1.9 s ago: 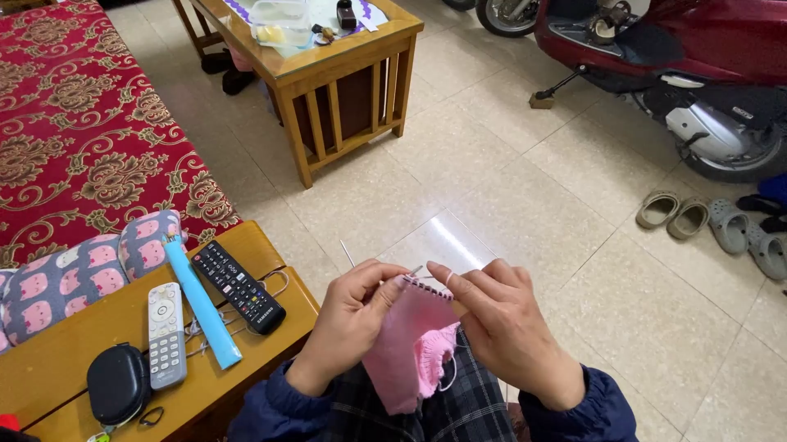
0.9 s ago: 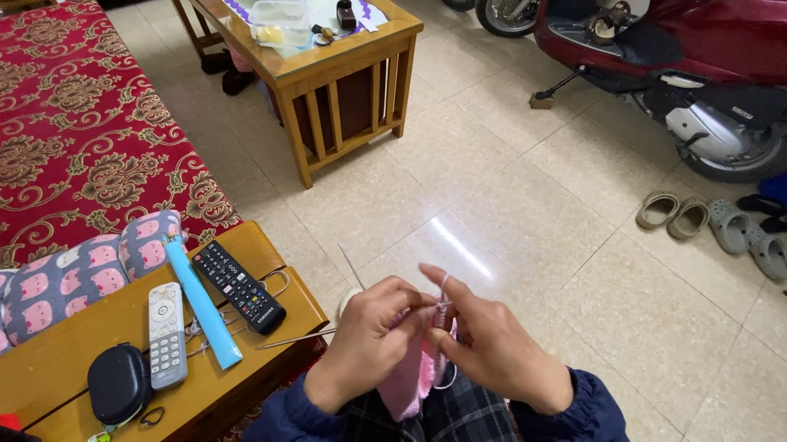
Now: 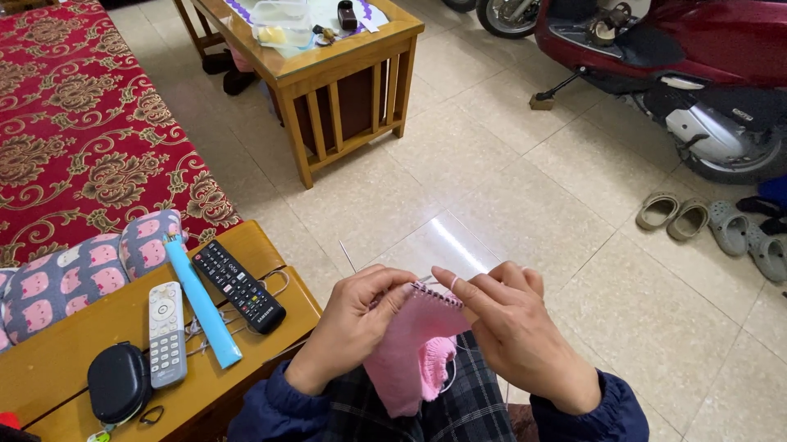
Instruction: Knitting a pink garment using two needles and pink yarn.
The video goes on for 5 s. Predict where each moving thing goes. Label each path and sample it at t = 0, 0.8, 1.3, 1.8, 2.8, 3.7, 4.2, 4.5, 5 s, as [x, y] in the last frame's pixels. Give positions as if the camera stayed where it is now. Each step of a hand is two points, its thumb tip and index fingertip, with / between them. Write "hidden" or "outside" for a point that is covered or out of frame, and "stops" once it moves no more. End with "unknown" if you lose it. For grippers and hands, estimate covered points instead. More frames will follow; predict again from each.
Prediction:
pink knitted garment with yarn: [414, 346] [414, 344] [410, 373] [418, 345] [413, 368] [414, 345] [415, 342] [420, 343] [416, 362]
metal knitting needle: [419, 281] [406, 275] [330, 335] [413, 283] [323, 344] [407, 275] [410, 273] [403, 275] [324, 337]
metal knitting needle: [440, 297] [418, 287] [443, 320] [430, 271] [441, 315] [430, 288] [433, 289] [422, 269] [437, 295]
left hand: [413, 289]/[422, 284] [400, 285]/[409, 277] [438, 315]/[446, 307] [415, 293]/[426, 274] [428, 310]/[433, 308] [407, 284]/[411, 276] [405, 279]/[414, 273] [405, 283]/[415, 269] [432, 307]/[437, 295]
right hand: [468, 304]/[434, 272] [471, 312]/[425, 283] [437, 340]/[422, 266] [473, 304]/[441, 269] [431, 337]/[426, 270] [459, 311]/[432, 271] [474, 303]/[433, 280] [479, 300]/[430, 266] [432, 321]/[431, 250]

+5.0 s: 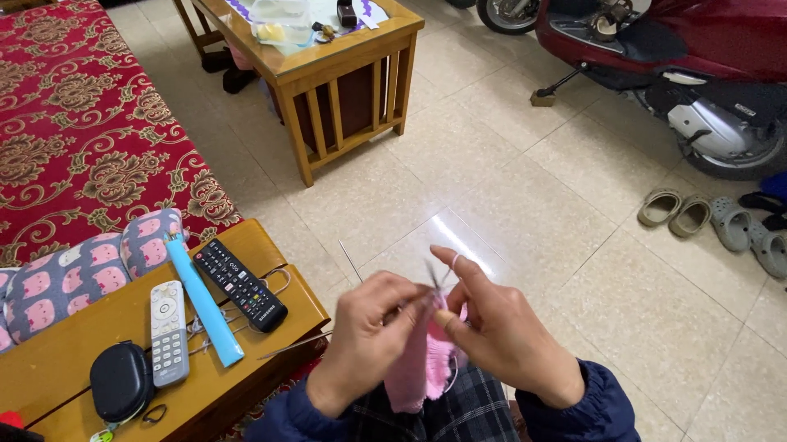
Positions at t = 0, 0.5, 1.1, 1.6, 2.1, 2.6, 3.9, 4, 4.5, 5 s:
pink knitted garment with yarn: [417, 360] [416, 346] [416, 341] [416, 345] [417, 347] [417, 365] [414, 357] [412, 366] [414, 345] [412, 342]
metal knitting needle: [325, 335] [410, 281] [410, 268] [411, 274] [407, 271] [328, 335] [320, 333] [326, 333] [411, 284] [404, 265]
metal knitting needle: [438, 292] [435, 291] [421, 278] [433, 289] [417, 284] [444, 302] [435, 293] [442, 319] [431, 289] [416, 279]
metal knitting needle: [350, 260] [347, 256] [347, 248] [348, 252] [345, 252] [355, 262] [358, 257] [360, 261] [353, 252] [352, 244]
left hand: [433, 305]/[438, 293] [412, 286]/[425, 282] [405, 280]/[409, 274] [405, 281]/[414, 276] [402, 282]/[409, 277] [435, 312]/[442, 301] [429, 304]/[436, 292] [433, 314]/[441, 307] [414, 293]/[424, 287] [397, 276]/[404, 269]
right hand: [434, 319]/[432, 248] [477, 306]/[429, 267] [465, 309]/[424, 273] [474, 305]/[433, 276] [469, 306]/[427, 281] [439, 325]/[425, 255] [436, 319]/[428, 254] [436, 336]/[414, 265] [467, 306]/[422, 266] [466, 307]/[423, 274]

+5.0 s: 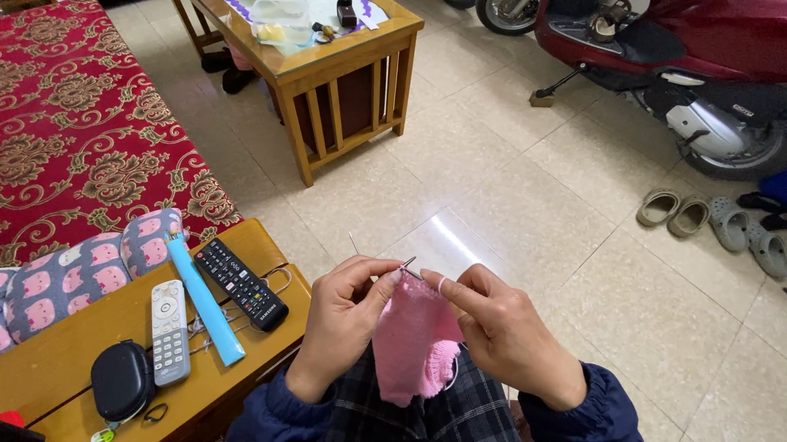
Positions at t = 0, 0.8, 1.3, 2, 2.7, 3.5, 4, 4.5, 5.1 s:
pink knitted garment with yarn: [413, 340] [412, 335] [413, 335] [407, 340] [402, 336] [415, 361] [414, 332] [413, 336] [415, 338]
metal knitting needle: [406, 264] [410, 269] [408, 266] [401, 267] [397, 264] [324, 331] [416, 266] [418, 279] [411, 270]
metal knitting needle: [417, 277] [424, 280] [420, 275] [408, 280] [416, 296] [441, 307] [429, 282] [430, 278] [417, 279]
metal knitting needle: [354, 243] [361, 240] [366, 241] [368, 240] [396, 229] [385, 239] stops
left hand: [399, 275]/[406, 268] [402, 278]/[412, 269] [401, 276]/[411, 263] [396, 280]/[403, 270] [400, 283]/[406, 265] [430, 314]/[440, 302] [410, 278]/[419, 271] [423, 291]/[431, 284] [411, 280]/[416, 270]
right hand: [467, 306]/[424, 273] [471, 299]/[427, 269] [465, 305]/[426, 271] [451, 313]/[413, 275] [428, 320]/[414, 279] [433, 329]/[425, 268] [470, 300]/[432, 268] [456, 302]/[435, 268] [485, 312]/[427, 274]

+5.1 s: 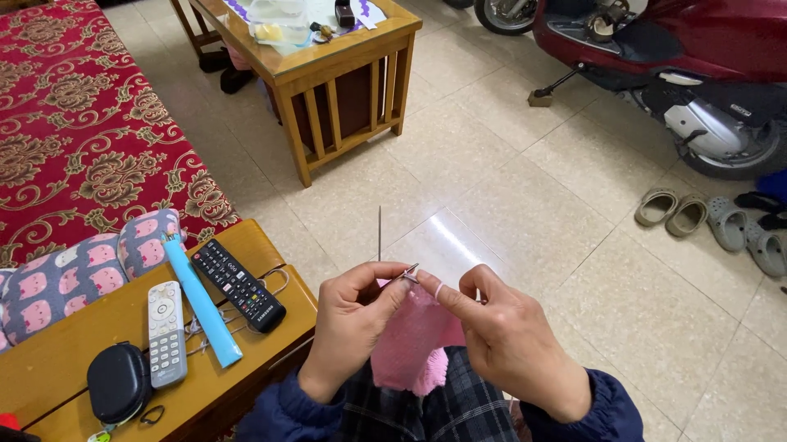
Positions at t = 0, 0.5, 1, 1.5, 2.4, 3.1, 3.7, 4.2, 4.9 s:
pink knitted garment with yarn: [412, 340] [409, 340] [409, 341] [406, 340] [416, 311] [421, 323] [422, 329] [436, 339] [475, 371]
metal knitting needle: [408, 271] [410, 272] [414, 270] [427, 278] [455, 275] [483, 258] [501, 341] [521, 323] [523, 291]
metal knitting needle: [414, 281] [423, 286] [429, 291] [416, 275] hidden hidden hidden hidden hidden
metal knitting needle: [380, 235] [390, 234] [386, 233] [388, 231] [445, 186] [461, 234] [446, 264] [480, 260] [501, 292]
left hand: [408, 282]/[413, 272] [409, 286]/[413, 273] [413, 284]/[417, 268] [419, 286]/[429, 275] [446, 207]/[443, 216] [453, 244]/[460, 238] [445, 274]/[446, 273] [469, 276]/[477, 261] [500, 300]/[510, 288]
right hand: [482, 314]/[424, 276] [451, 316]/[423, 273] [440, 318]/[433, 266] [435, 304]/[430, 249] [447, 227]/[463, 242] [485, 268]/[469, 260] [472, 319]/[459, 256] [501, 299]/[491, 263] [544, 317]/[527, 284]

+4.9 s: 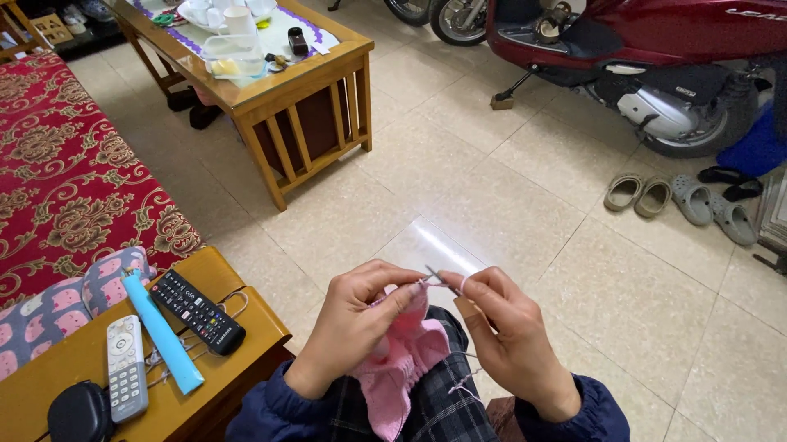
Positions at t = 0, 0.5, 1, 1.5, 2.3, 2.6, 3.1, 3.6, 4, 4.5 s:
pink knitted garment with yarn: [401, 360] [388, 348] [379, 346] [378, 346] [378, 365] [378, 352] [375, 350] [378, 357] [376, 353] [373, 350]
metal knitting needle: [440, 279] [405, 278] [392, 266] [390, 276] [410, 318] [443, 292] [400, 274] [410, 291] [416, 286] [439, 298]
metal knitting needle: [421, 282] [396, 266] [387, 273] [385, 265] [386, 296] [381, 269] [385, 271] [384, 286] [378, 269] [382, 269]
left hand: [419, 290]/[429, 278] [394, 279]/[400, 270] [389, 281]/[394, 275] [382, 276]/[390, 268] [397, 298]/[405, 294] [376, 275]/[387, 268] [379, 281]/[392, 270] [396, 291]/[402, 281] [377, 276]/[385, 268] [373, 280]/[385, 275]
right hand: [461, 301]/[443, 272] [431, 303]/[406, 272] [411, 293]/[393, 260] [418, 297]/[395, 269] [403, 325]/[390, 261] [432, 288]/[409, 257] [428, 293]/[405, 265] [415, 302]/[405, 249] [425, 293]/[405, 261] [423, 291]/[392, 273]

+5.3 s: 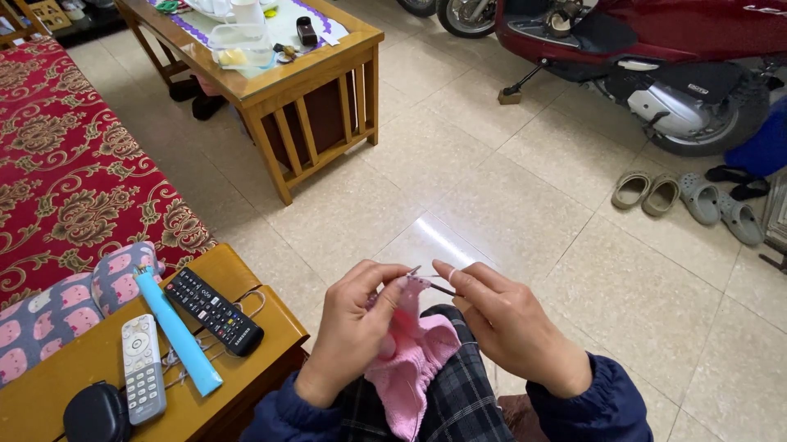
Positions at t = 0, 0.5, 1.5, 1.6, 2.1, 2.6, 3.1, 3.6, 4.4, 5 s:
pink knitted garment with yarn: [409, 360] [406, 359] [408, 360] [408, 362] [406, 358] [407, 361] [403, 360] [406, 376] [402, 360] [406, 376]
metal knitting needle: [449, 292] [469, 302] [453, 295] [422, 287] [419, 282] [441, 295] [428, 293] [432, 345] [451, 302] [429, 347]
metal knitting needle: [412, 273] [412, 268] [416, 279] [412, 286] [405, 270] [405, 272] [402, 266] [411, 304] [402, 275] [412, 307]
left hand: [404, 281]/[414, 273] [403, 281]/[412, 275] [410, 289]/[421, 286] [417, 296]/[425, 295] [399, 283]/[407, 276] [397, 283]/[410, 268] [393, 279]/[401, 272] [425, 306]/[430, 303] [398, 288]/[406, 281] [426, 310]/[432, 303]
right hand: [457, 298]/[434, 262] [455, 297]/[424, 276] [453, 294]/[427, 261] [446, 297]/[421, 272] [451, 301]/[419, 273] [444, 304]/[435, 262] [447, 303]/[418, 283] [421, 324]/[406, 265] [450, 302]/[416, 278] [426, 329]/[409, 268]

